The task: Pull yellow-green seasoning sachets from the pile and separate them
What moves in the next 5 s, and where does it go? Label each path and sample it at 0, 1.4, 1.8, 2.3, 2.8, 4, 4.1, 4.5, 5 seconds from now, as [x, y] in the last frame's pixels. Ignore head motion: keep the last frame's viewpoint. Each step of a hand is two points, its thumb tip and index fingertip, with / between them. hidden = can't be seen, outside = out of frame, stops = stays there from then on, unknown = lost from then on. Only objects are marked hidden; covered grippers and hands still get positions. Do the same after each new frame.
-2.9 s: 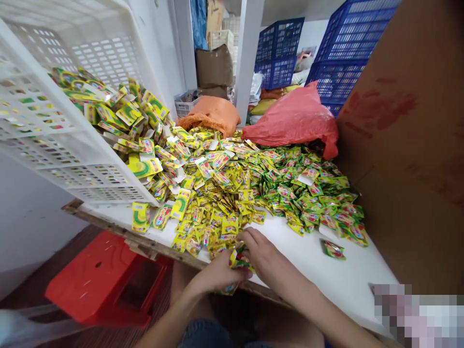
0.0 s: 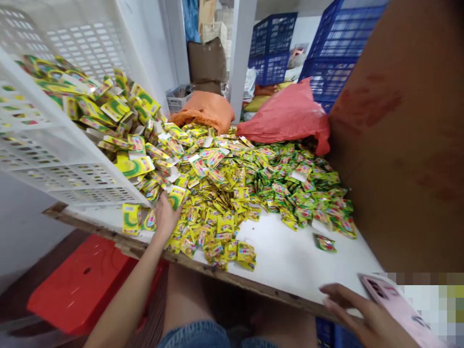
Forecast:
small yellow-green carton: [175, 197] [218, 249] [265, 280] [262, 286] [248, 271] [254, 279] [252, 276] [254, 267] [249, 262]
green seasoning sachet: hidden [285, 262] [284, 271] [286, 268] [277, 244] [260, 261] [258, 259] [260, 256] [251, 255]
left hand: [182, 204]/[168, 191] [215, 238]/[221, 237] [276, 296]/[273, 278] [268, 287]/[268, 275] [258, 275]/[256, 272] [270, 288]/[263, 281] [269, 284]/[264, 279] [266, 285]/[263, 271] [261, 285]/[263, 265]
right hand: [331, 303]/[328, 297] [288, 264]/[291, 262] [277, 274]/[277, 268] [282, 260]/[280, 262] [278, 243]/[269, 236] [264, 267]/[260, 267] [262, 269]/[256, 259] [263, 255]/[258, 255] [255, 260]/[247, 259]

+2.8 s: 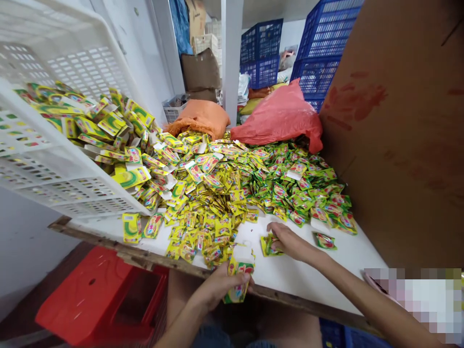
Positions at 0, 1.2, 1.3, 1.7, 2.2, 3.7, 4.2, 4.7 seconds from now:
small yellow-green carton: [240, 274] [246, 280] [244, 277] [246, 268] [242, 265] [240, 270] [255, 287] hidden
green seasoning sachet: [274, 246] [253, 263] [250, 261] [252, 258] [244, 258] hidden hidden hidden
left hand: [251, 277]/[251, 274] [263, 290]/[258, 283] [262, 286]/[258, 281] [261, 287]/[258, 273] [256, 288]/[257, 267] [240, 274]/[242, 268] [228, 270]/[230, 253] [168, 226]/[154, 221]
right hand: [275, 245]/[266, 238] [257, 269]/[253, 268] [255, 270]/[248, 261] [255, 256]/[250, 256] [247, 262]/[240, 262] [250, 277]/[246, 268] [273, 289]/[264, 280] [306, 282]/[303, 279]

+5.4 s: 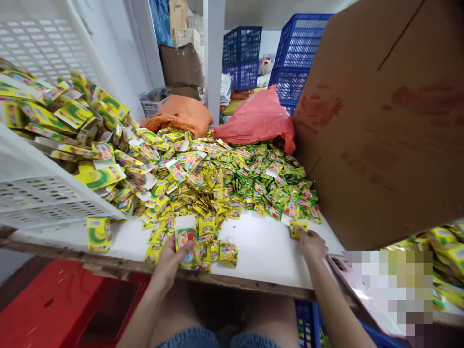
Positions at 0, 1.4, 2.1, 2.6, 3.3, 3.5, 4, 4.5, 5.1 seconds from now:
small yellow-green carton: [187, 244] [225, 259] [219, 256] [215, 255] [213, 263] [215, 262] [215, 265] [215, 261] hidden
left hand: [193, 241]/[190, 233] [239, 274]/[238, 259] [234, 274]/[235, 260] [226, 267]/[219, 248] [213, 269]/[214, 261] [215, 268]/[219, 267] [214, 275]/[218, 264] [211, 268]/[215, 264] [221, 266]/[215, 236]

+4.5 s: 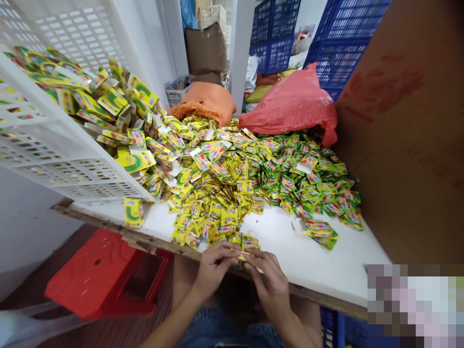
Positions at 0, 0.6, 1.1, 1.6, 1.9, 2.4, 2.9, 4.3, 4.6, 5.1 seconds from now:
green seasoning sachet: [328, 240] [328, 240] [328, 240] [319, 231] [313, 260] [272, 248] [263, 236] [265, 241] [275, 236] [256, 240]
small yellow-green carton: [201, 160] [201, 160] [208, 162] [203, 214] [209, 230] [244, 256] [231, 247] [244, 250] [247, 256] [242, 254]
left hand: [235, 259]/[241, 256] [247, 260]/[241, 229] [220, 169]/[207, 163] [205, 215]/[200, 211] [216, 226]/[215, 219] [248, 270]/[253, 252] [240, 248]/[239, 245] [254, 252]/[254, 240] [257, 262]/[254, 259] [255, 265]/[258, 250]

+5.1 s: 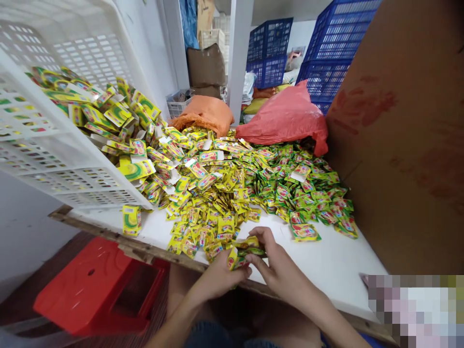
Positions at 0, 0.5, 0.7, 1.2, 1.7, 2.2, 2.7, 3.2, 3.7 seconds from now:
small yellow-green carton: [236, 259] [238, 259] [237, 257] [234, 256] [234, 259] [233, 269] [234, 263] [236, 263] [236, 270]
left hand: [249, 272]/[253, 257] [250, 273]/[254, 264] [252, 267]/[252, 256] [245, 272]/[247, 254] [242, 269]/[241, 252] [243, 275]/[241, 262] [238, 273]/[234, 254] [228, 273]/[230, 265] [232, 282]/[236, 269]
right hand: [253, 256]/[248, 240] [249, 250]/[243, 243] [247, 249]/[243, 243] [237, 263]/[234, 257] [243, 263]/[237, 257] [239, 274]/[234, 268] [241, 275]/[233, 266] [248, 274]/[242, 267] [244, 282]/[237, 269]

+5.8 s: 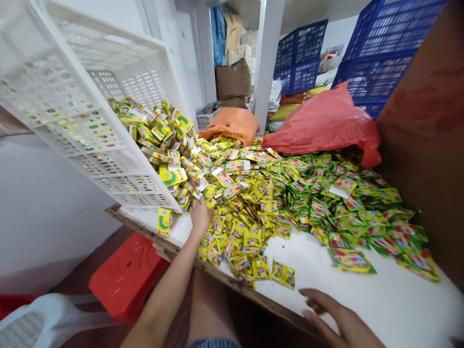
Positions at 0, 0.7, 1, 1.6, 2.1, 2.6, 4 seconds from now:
small yellow-green carton: hidden [228, 206] [256, 266] [248, 268] [248, 268] [254, 273] [268, 318]
small yellow-green carton: [351, 260] [351, 260] [351, 260] [386, 286] [399, 308] stops
green seasoning sachet: hidden hidden hidden [316, 241] [305, 289] [283, 278] hidden
yellow seasoning sachet: [283, 275] [283, 275] [283, 275] [283, 275] [283, 275] [283, 275] [269, 285]
left hand: [212, 206]/[204, 198] [214, 213]/[219, 204] [254, 248]/[249, 226] [257, 254]/[255, 247] [259, 256]/[256, 247] [271, 273]/[269, 262] [293, 312]/[295, 317]
right hand: [304, 313]/[297, 295] [282, 265]/[283, 247] [261, 264]/[257, 260] [311, 245]/[313, 228] [310, 292]/[314, 282] [285, 276]/[283, 265] [273, 285]/[272, 291]

